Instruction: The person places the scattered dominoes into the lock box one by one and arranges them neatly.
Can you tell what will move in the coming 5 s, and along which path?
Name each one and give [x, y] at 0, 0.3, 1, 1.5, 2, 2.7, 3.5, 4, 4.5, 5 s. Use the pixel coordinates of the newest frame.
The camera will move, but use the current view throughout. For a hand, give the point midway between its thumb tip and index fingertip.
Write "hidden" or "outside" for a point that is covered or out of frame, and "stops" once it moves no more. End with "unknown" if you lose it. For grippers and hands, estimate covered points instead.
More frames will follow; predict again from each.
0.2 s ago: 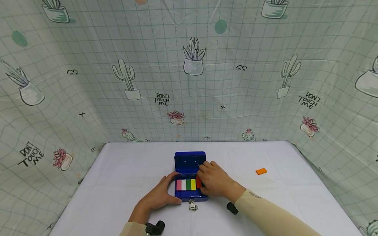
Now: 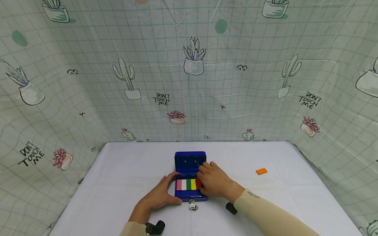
orange domino: [262, 171] [262, 171] [262, 171] [262, 171] [262, 171] [260, 172] [261, 172] [259, 170] [257, 169] [241, 169]
right hand: [201, 181] [201, 182] [200, 183] [205, 177] [236, 167] [259, 169] [263, 172] [261, 169] [259, 169] [243, 169]

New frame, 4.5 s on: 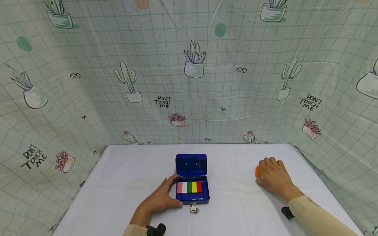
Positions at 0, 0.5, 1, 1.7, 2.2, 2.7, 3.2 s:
orange domino: [258, 171] [242, 172] [219, 176] hidden hidden hidden hidden
right hand: [260, 171] [244, 172] [222, 176] [204, 181] stops

